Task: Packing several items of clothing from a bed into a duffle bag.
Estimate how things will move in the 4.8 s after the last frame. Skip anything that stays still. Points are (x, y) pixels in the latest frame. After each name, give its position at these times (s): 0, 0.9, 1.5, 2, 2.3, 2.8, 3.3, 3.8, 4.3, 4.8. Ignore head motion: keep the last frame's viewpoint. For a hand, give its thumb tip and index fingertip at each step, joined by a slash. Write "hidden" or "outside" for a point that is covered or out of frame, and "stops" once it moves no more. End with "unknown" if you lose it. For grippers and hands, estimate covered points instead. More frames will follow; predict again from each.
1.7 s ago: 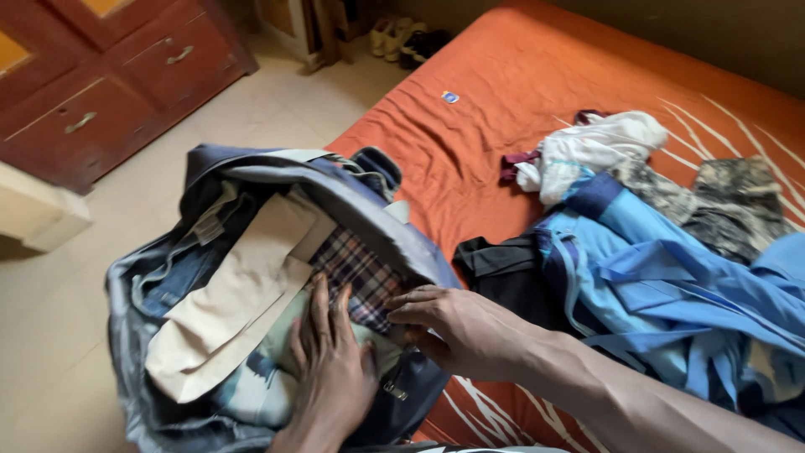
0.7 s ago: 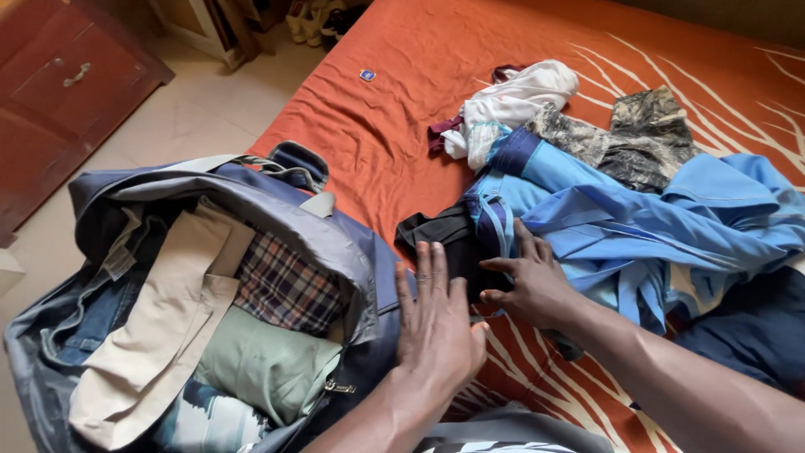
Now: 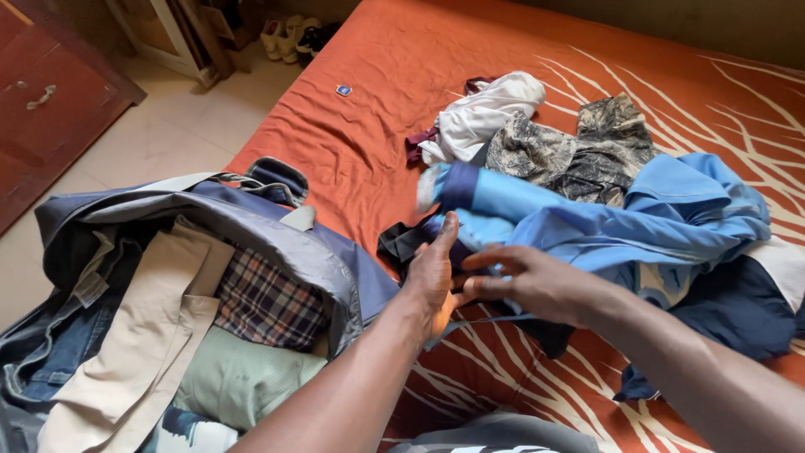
light blue and navy garment: (491, 220) (492, 258) (462, 243) (433, 206) (448, 208) (469, 227) (424, 205) (452, 233) (357, 255) (224, 302)
left hand: (454, 218)/(446, 234) (448, 269)/(432, 262) (456, 204)/(473, 227) (383, 166)/(446, 177) (382, 150)/(453, 164) (444, 192)/(436, 177) (386, 173)/(422, 185) (379, 178)/(392, 180) (311, 207)/(339, 215) (93, 291)/(128, 263)
right hand: (470, 287)/(464, 272) (531, 253)/(534, 221) (489, 282)/(476, 259) (473, 179)/(465, 160) (468, 148)/(418, 163) (491, 151)/(428, 173) (438, 160)/(423, 146) (451, 180)/(419, 195) (325, 237)/(329, 187) (263, 316)/(257, 292)

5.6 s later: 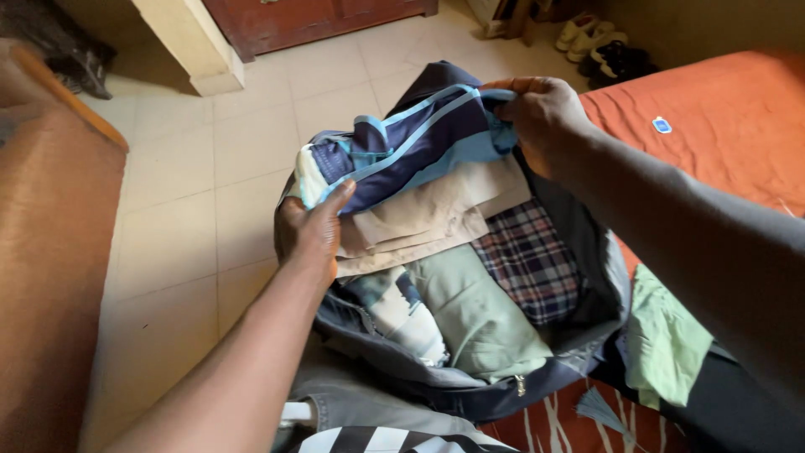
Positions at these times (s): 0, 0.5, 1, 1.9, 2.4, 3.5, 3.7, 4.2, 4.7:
light blue and navy garment: (405, 148) (390, 146) (394, 148) (398, 144) (397, 150) (370, 169) stops
light green underwear: (664, 333) (664, 333) (664, 333) (664, 333) (664, 333) (664, 333) (664, 333) (658, 332) (640, 322)
left hand: (355, 186)/(329, 175) (365, 222)/(311, 206) (389, 223)/(357, 162) (401, 234)/(363, 171) (401, 241)/(363, 175) (690, 293)/(632, 234) outside/(774, 289) (744, 398)/(675, 342) (705, 366)/(679, 349)
right hand: (495, 103)/(477, 93) (443, 161)/(437, 120) (420, 182)/(421, 130) (421, 204)/(428, 144) (426, 209)/(431, 150) (657, 301)/(672, 219) (747, 321)/(725, 272) (738, 412)/(730, 396) (765, 404)/(724, 388)

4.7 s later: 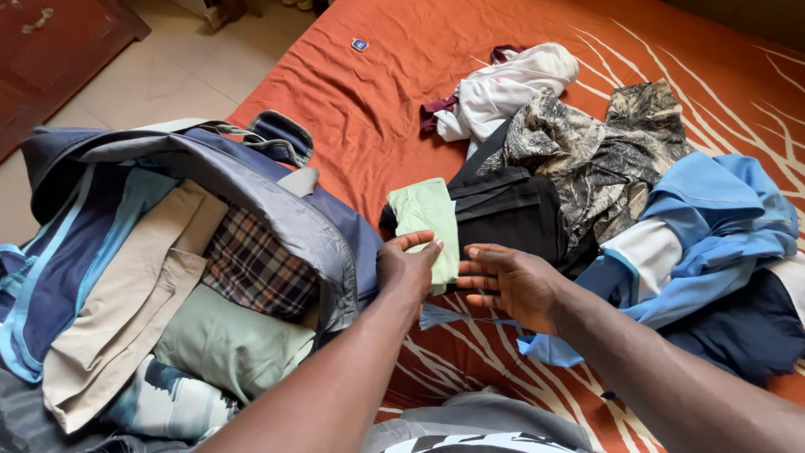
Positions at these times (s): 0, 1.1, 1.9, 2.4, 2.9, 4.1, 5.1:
light green underwear: (425, 226) (216, 237) (132, 281) (154, 247) (216, 227) (243, 220) (223, 244)
left hand: (443, 244)/(434, 239) (222, 306)/(214, 266) outside/(71, 206) (135, 239)/(129, 224) (215, 228)/(154, 213) (306, 261)/(239, 180) (427, 382)/(427, 349)
right hand: (474, 251)/(462, 252) (209, 234)/(196, 196) (156, 250)/(172, 245) (176, 265)/(196, 261) (271, 251)/(289, 232) (277, 240)/(283, 221) (498, 269)/(503, 262)

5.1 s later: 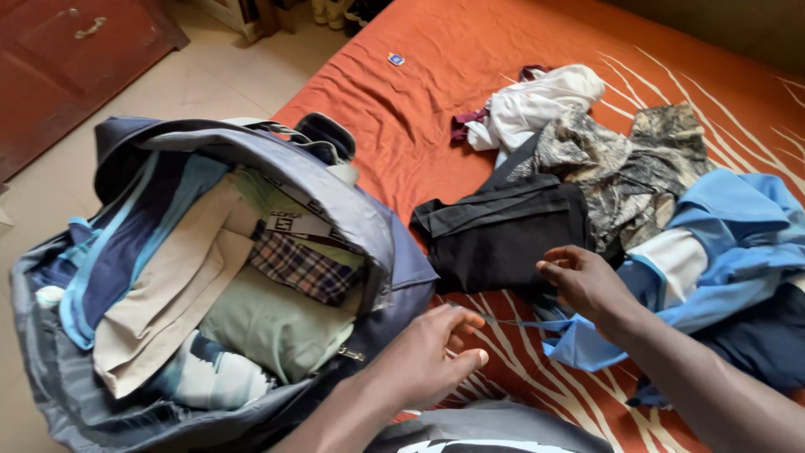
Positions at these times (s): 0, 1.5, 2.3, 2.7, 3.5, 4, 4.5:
black garment: (506, 237) (575, 222) (687, 173) (651, 207) (586, 234) (582, 254) (598, 256)
left hand: (481, 356)/(478, 328) (530, 174)/(563, 195) (510, 189)/(467, 180) (569, 124)/(595, 146) (488, 155)/(486, 83) (493, 229)/(489, 201) (497, 171)/(502, 161)
right hand: (540, 265)/(543, 261) (562, 206)/(546, 208) outside/(730, 83) (799, 145)/(715, 125) (733, 189)/(699, 180) (700, 220)/(667, 220) (714, 235)/(678, 227)

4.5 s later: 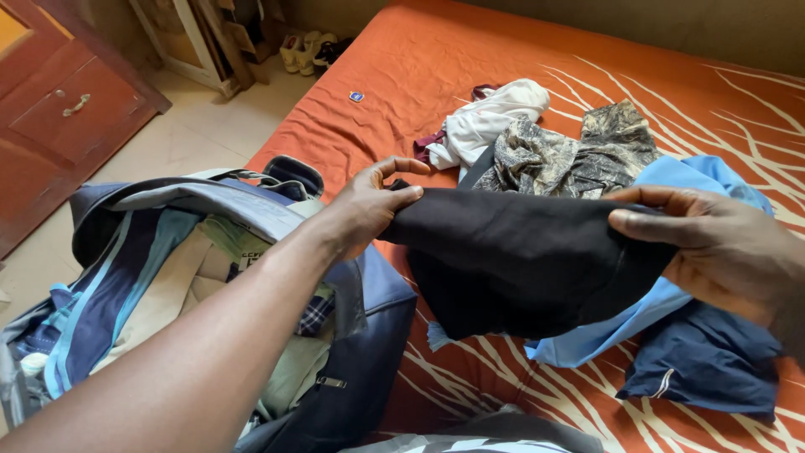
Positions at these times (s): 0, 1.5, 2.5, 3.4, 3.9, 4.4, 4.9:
black garment: (522, 252) (511, 253) (508, 199) (504, 243) (494, 251) stops
left hand: (424, 186)/(430, 177) (417, 190)/(430, 177) (407, 130)/(422, 106) (429, 208)/(428, 213) (435, 207)/(438, 197) (436, 219)/(432, 230) (416, 216)/(429, 195)
right hand: (620, 216)/(595, 213) (610, 240)/(593, 222) (651, 105)/(618, 111) (592, 223)/(586, 222) (595, 219)/(574, 204) (606, 220)/(598, 237) (605, 208)/(581, 195)

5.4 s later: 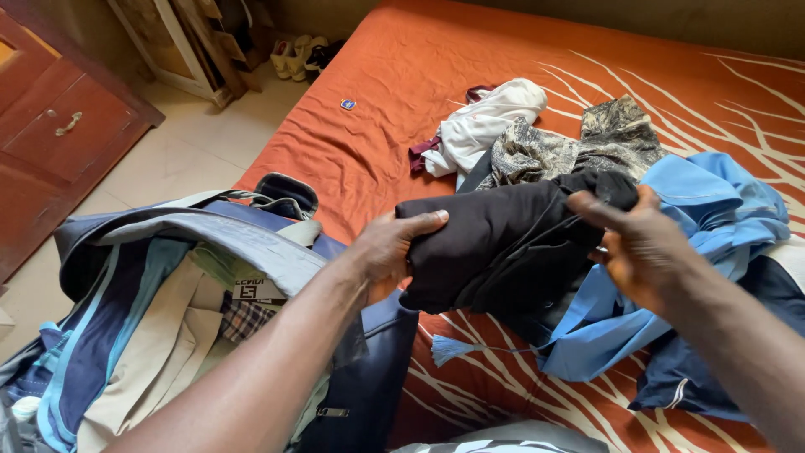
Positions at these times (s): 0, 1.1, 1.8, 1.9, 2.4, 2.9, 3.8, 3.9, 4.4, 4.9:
black garment: (509, 245) (472, 260) (486, 260) (487, 258) (492, 247) (522, 248) (539, 255) (531, 261) (530, 263) (570, 262)
left hand: (443, 217)/(446, 213) (399, 216)/(441, 217) (391, 195)/(458, 211) (404, 189)/(468, 207) (389, 162)/(450, 182) (400, 208)/(401, 180) (415, 219)/(424, 218) (411, 205)/(426, 222) (424, 237)/(425, 210) (397, 243)/(405, 231)
right hand: (580, 205)/(636, 189) (548, 234)/(539, 230) (613, 225)/(592, 208) (601, 228)/(579, 213) (620, 189)/(574, 185) (624, 188)/(613, 143) (617, 221)/(612, 219) (614, 209)/(599, 199) (622, 236)/(606, 213) (687, 224)/(661, 219)

